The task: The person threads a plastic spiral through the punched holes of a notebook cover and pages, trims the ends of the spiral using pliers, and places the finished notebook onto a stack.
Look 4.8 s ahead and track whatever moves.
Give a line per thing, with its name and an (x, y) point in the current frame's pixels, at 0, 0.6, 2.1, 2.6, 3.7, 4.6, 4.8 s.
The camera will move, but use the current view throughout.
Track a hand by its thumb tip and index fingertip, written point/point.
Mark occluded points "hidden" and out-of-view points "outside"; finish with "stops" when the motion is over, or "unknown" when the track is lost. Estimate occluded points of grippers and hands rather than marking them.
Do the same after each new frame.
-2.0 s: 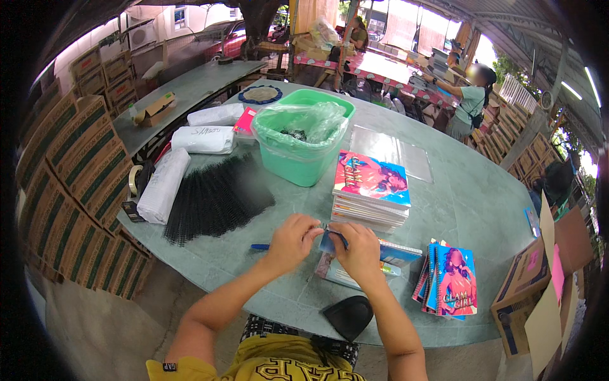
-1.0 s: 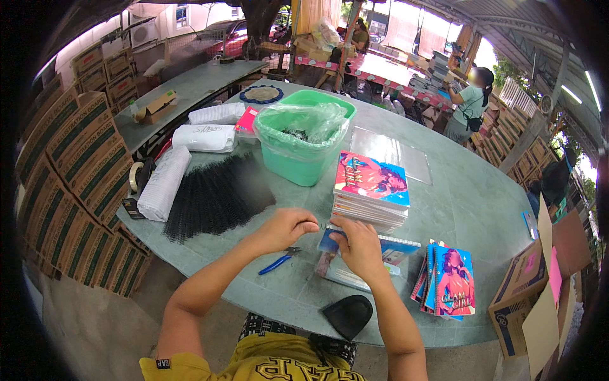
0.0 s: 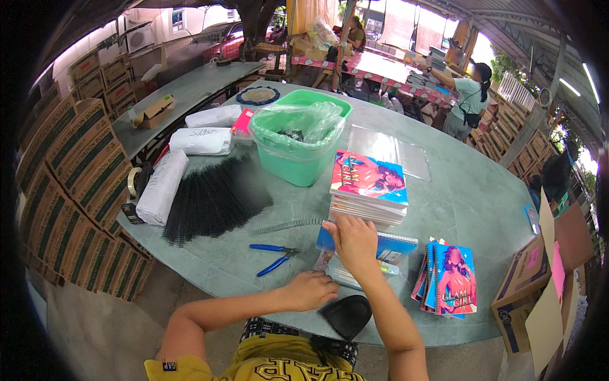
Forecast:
blue and pink Glam Girl notebook: (379, 243) (381, 244) (352, 241) (350, 243) (342, 240) (354, 247) (351, 244)
black plastic spiral coil: (290, 225) (292, 221) hidden (295, 223) (317, 218) (323, 230) (317, 228)
black rubber pad: (348, 315) (352, 315) (337, 226) (323, 302) (333, 307) (329, 303) (329, 303)
left hand: (336, 297)/(333, 290) (349, 315)/(354, 291) (333, 231)/(335, 215) (327, 289)/(337, 277) (349, 298)/(353, 288) (355, 332)/(351, 326) (330, 282)/(324, 273)
right hand: (327, 225)/(335, 218) (333, 225)/(337, 219) (367, 246)/(366, 239) (344, 236)/(349, 230) (357, 264)/(356, 248) (191, 360)/(181, 342) (343, 252)/(356, 237)

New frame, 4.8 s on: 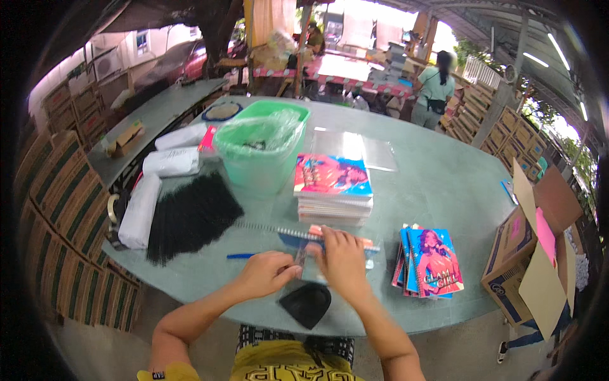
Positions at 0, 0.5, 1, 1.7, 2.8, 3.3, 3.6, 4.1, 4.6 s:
blue and pink Glam Girl notebook: (322, 243) (333, 243) (333, 247) (321, 233) (316, 240) (326, 246) (336, 248) stops
black plastic spiral coil: (281, 230) (265, 220) (252, 221) (311, 216) (300, 225) (291, 230) (286, 233) (279, 230) (284, 224)
black rubber pad: (306, 304) (306, 245) (307, 239) (325, 269) (327, 289) (315, 298) stops
left hand: (303, 280)/(298, 273) (303, 247)/(305, 229) (306, 241)/(310, 225) (326, 253)/(332, 239) (335, 263)/(341, 253) (339, 265)/(339, 254) (334, 250)/(335, 242) (333, 250)/(336, 237) (337, 248)/(341, 229)
right hand: (309, 249)/(319, 233) (344, 242)/(344, 239) (344, 242)/(345, 238) (360, 242)/(361, 240) (366, 238)/(362, 238) (343, 247)/(348, 235) (351, 247)/(349, 239) stops

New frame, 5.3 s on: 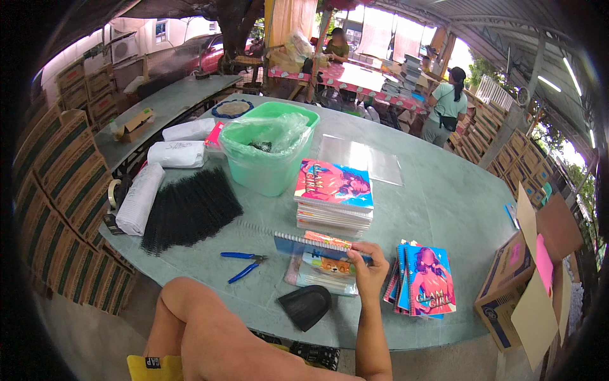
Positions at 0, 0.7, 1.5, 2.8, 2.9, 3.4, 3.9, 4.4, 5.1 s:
blue and pink Glam Girl notebook: (321, 249) (333, 252) (332, 249) (334, 246) (335, 248) (319, 246) (322, 250) (322, 243) (318, 248)
black plastic spiral coil: (293, 238) (288, 236) (301, 232) (314, 229) (314, 235) (319, 235) (318, 245) (319, 222) (330, 236)
blue-handled pliers: (249, 261) (249, 261) (249, 261) (249, 261) (249, 261) (249, 261) (249, 261) (254, 254) (266, 229)
left hand: outside (335, 260)/(337, 247) (331, 252)/(334, 237) (347, 252)/(345, 237) (347, 252)/(344, 236) (367, 260)/(369, 250) (341, 289)/(346, 273) (255, 267)/(256, 256) (276, 244)/(278, 236)
right hand: (348, 252)/(355, 248) (345, 256)/(347, 249) (348, 252)/(354, 244) (361, 250)/(362, 242) (364, 251)/(364, 244) (364, 260)/(367, 256) (368, 259)/(371, 254) (307, 228)/(310, 214) (295, 225)/(292, 216)

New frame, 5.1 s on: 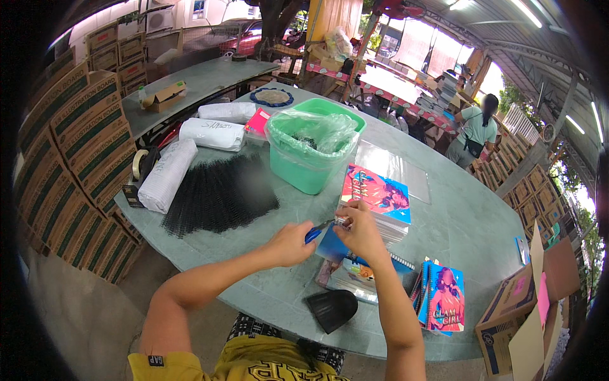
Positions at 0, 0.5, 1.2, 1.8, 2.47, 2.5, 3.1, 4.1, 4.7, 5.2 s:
blue and pink Glam Girl notebook: (357, 255) (359, 257) (376, 254) (378, 259) (364, 255) (362, 254) (443, 296) stops
black plastic spiral coil: (371, 245) (373, 244) (384, 244) (382, 250) (378, 252) (384, 253) (429, 297) (430, 295) (430, 295) hidden
blue-handled pliers: (316, 231) (302, 260) (318, 244) (315, 256) (321, 245) (318, 244) (298, 255) (294, 251) (289, 256) (281, 259)
left hand: (315, 246)/(317, 237) (319, 260)/(318, 254) (322, 249)/(328, 242) (317, 245)/(329, 258) (315, 251)/(314, 237) (311, 251)/(311, 239) (289, 263)/(289, 245) (293, 266)/(291, 245) (291, 263)/(288, 244) (280, 267)/(277, 251)
right hand: (339, 229)/(336, 220) (336, 221)/(341, 209) (336, 233)/(342, 226) (335, 236)/(341, 229) (340, 239)/(340, 230) (353, 242)/(354, 232) (452, 308)/(450, 298) (352, 208)/(346, 189) (356, 209)/(345, 198) (363, 222)/(353, 212)

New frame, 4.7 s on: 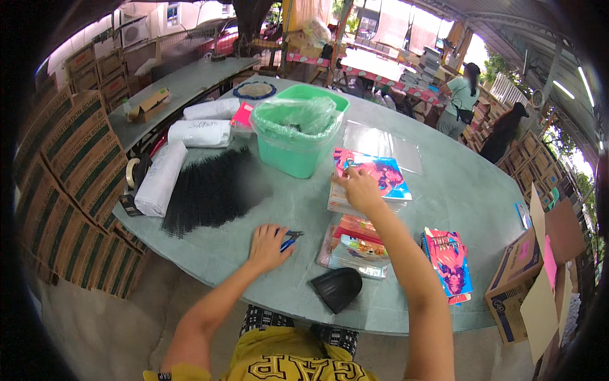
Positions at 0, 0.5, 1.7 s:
blue and pink Glam Girl notebook: (373, 174) (375, 176) (362, 150)
left hand: (291, 249)/(286, 231) (281, 253)/(276, 238) (291, 245)/(282, 226)
right hand: (348, 187)/(336, 178) (357, 199)/(346, 190) (371, 168)/(368, 148)

